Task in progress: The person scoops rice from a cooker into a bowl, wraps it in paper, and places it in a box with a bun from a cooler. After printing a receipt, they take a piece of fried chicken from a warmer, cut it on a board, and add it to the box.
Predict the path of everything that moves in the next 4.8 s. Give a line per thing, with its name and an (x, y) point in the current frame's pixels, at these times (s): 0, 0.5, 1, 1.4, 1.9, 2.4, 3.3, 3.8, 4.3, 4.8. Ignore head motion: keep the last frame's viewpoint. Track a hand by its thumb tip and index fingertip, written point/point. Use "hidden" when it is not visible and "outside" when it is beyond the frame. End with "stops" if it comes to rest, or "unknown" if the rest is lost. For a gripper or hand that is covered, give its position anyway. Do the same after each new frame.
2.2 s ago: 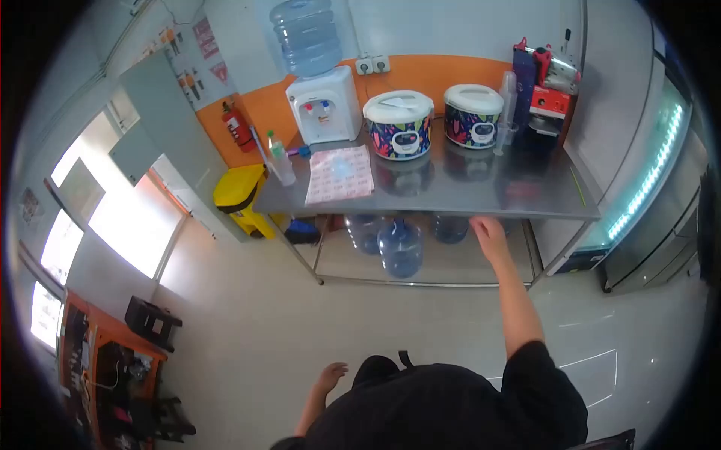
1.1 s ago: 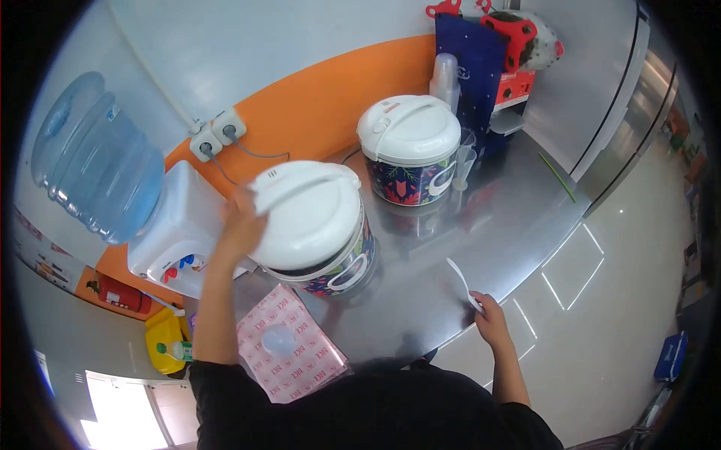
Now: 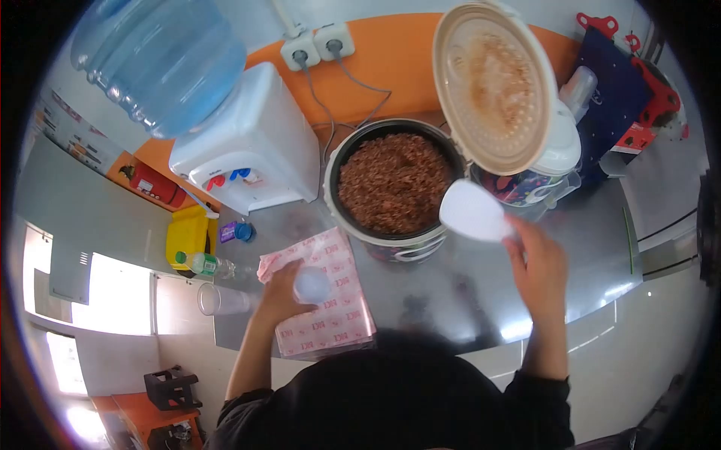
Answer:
white plastic rice paddle: (480, 216) (389, 186) (399, 183) (395, 171) (408, 172) (397, 153) (317, 111) (388, 134) (392, 148) (398, 162)
small white bowl: (312, 285) (307, 258) (331, 183) (338, 177) (338, 174) (376, 173) (366, 153) (323, 170) (309, 193) (323, 192)
left hand: (310, 305)/(297, 260) (306, 279)/(285, 238) (324, 211)/(299, 147) (334, 205)/(314, 140) (337, 200)/(313, 138) (376, 202)/(353, 138) (372, 176)/(310, 123) (326, 192)/(285, 146) (310, 213)/(271, 172) (326, 217)/(283, 169)
right hand: (508, 242)/(509, 217) (426, 188)/(434, 184) (436, 183)/(446, 182) (427, 181)/(437, 175) (435, 183)/(444, 178) (447, 164)/(452, 158) (415, 105)/(419, 94) (445, 137)/(453, 133) (431, 148)/(434, 146) (433, 159)/(437, 161)

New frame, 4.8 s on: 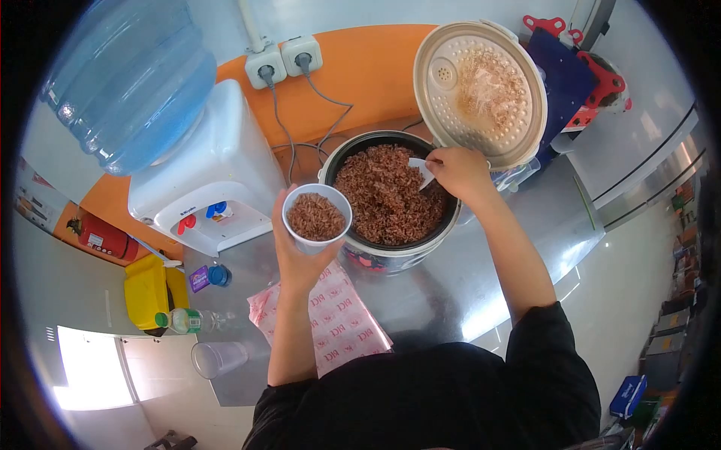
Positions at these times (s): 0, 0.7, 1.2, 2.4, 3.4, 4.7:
white plastic rice paddle: (421, 171) (400, 159) (388, 174) (423, 172) (403, 182) (415, 166)
small white bowl: (317, 215) (384, 162) (366, 174) (346, 192) (383, 174) (374, 180)
left hand: (341, 239)/(283, 194) (407, 187)/(352, 123) (389, 197)/(322, 140) (360, 215)/(307, 157) (401, 198)/(342, 135) (393, 205)/(325, 142)
right hand: (430, 165)/(431, 167) (430, 177)/(422, 161) (430, 178)/(414, 164) (445, 174)/(442, 167) (441, 197)/(426, 184) (451, 191)/(442, 169)

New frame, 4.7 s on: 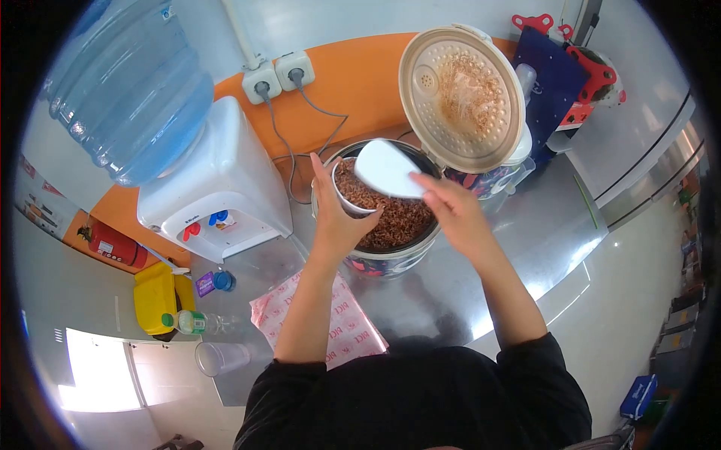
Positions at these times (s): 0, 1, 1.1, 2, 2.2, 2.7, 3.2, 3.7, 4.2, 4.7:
white plastic rice paddle: (394, 172) (416, 168) (401, 179) (375, 195) (387, 177) (326, 325) (315, 329) stops
small white bowl: (357, 187) (360, 188) (359, 190) (358, 187) (350, 204) (321, 328) (316, 331) (314, 330) stops
left hand: (377, 210)/(309, 153) (377, 210)/(307, 162) (379, 213)/(310, 163) (382, 212)/(294, 149) (373, 234)/(285, 171) (339, 344)/(290, 314) (327, 345)/(281, 313) (328, 353)/(283, 314) (323, 352)/(278, 312) (329, 344)/(276, 311)
right hand: (430, 194)/(420, 173) (443, 194)/(434, 175) (436, 202)/(425, 184) (422, 203)/(403, 193) (430, 197)/(412, 187) (355, 339)/(336, 325) (337, 334)/(329, 326) (352, 331)/(333, 326) (357, 330)/(336, 326) (350, 329)/(330, 326)

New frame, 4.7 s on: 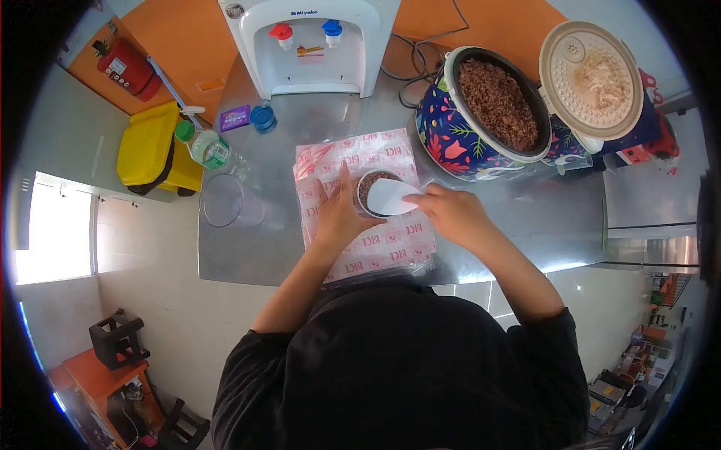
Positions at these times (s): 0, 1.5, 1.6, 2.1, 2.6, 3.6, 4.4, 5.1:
white plastic rice paddle: (394, 198) (394, 193) (394, 191) (396, 188) (396, 186) (666, 146) (558, 117) (543, 108)
small white bowl: (379, 195) (385, 188) (384, 188) (388, 186) (389, 185) (400, 202) (343, 356) (462, 274)
large floral rice cooker's white lid: (591, 80) (591, 80) (591, 80) (591, 80) (591, 80) (591, 80) (509, 103) (499, 102)
left hand: (385, 224)/(340, 163) (373, 215)/(347, 145) (379, 216)/(352, 148) (383, 212)/(350, 148) (386, 214)/(357, 150) (409, 221)/(352, 167) (356, 349)/(288, 381) (462, 298)/(404, 239)
right hand: (431, 211)/(410, 200) (425, 212)/(412, 197) (422, 211)/(408, 197) (422, 208)/(408, 193) (416, 213)/(408, 193) (647, 149)/(650, 145) (580, 143)/(581, 121) (449, 232)/(421, 247)

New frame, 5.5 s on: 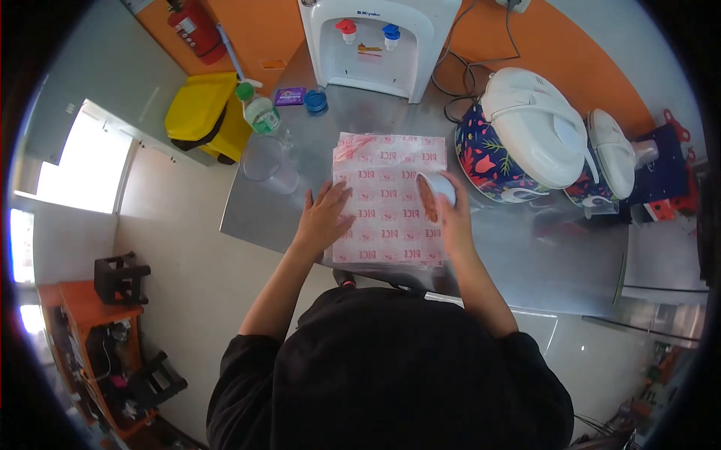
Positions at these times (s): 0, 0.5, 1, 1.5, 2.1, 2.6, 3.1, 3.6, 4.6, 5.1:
small white bowl: (436, 195) (392, 192) (392, 188) (285, 211) stops
pink printed rice wrapping paper: (389, 202) (389, 202) (389, 202) (389, 202) (389, 207) (388, 223) (385, 216) (387, 210) (392, 228) (387, 219)
left hand: (349, 219)/(347, 190) (390, 213)/(395, 173) (377, 215)/(392, 171) (293, 234)/(259, 199) (358, 258)/(363, 254) (354, 200)/(352, 191) (363, 184)/(364, 170) (390, 203)/(391, 194) (368, 251)/(373, 239) (369, 230)/(364, 208)
right hand: (440, 193)/(441, 174) (401, 253)/(408, 228) (397, 271)/(403, 247) (403, 261)/(406, 256) (432, 261)/(426, 251) (446, 217)/(447, 202) (397, 239)/(395, 217) (408, 227)/(404, 202) (431, 243)/(425, 234) (422, 229)/(418, 213)

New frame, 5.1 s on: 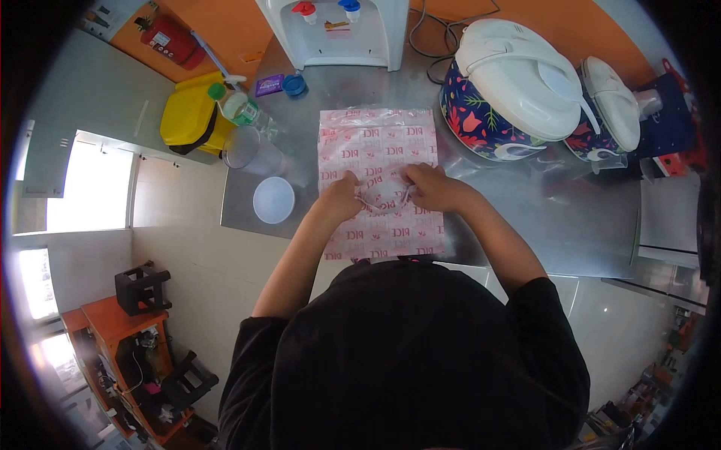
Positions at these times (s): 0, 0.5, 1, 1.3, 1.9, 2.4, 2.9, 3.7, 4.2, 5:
pink printed rice wrapping paper: (382, 190) (383, 186) (383, 187) (384, 189) (384, 192) (395, 177) (387, 175) (321, 384) outside outside
left hand: (360, 203)/(353, 182) (354, 201)/(350, 181) (360, 201)/(355, 195) (360, 206)/(361, 205) (366, 206)/(356, 194) (382, 197)/(368, 183) (380, 199)/(384, 168) (347, 404)/(314, 408) outside outside
right hand: (414, 197)/(408, 181) (413, 179)/(407, 166) (416, 190)/(413, 184) (414, 191)/(411, 185) (412, 191)/(410, 185) (392, 178)/(404, 172) (428, 173)/(428, 171) (329, 412)/(317, 398) outside outside

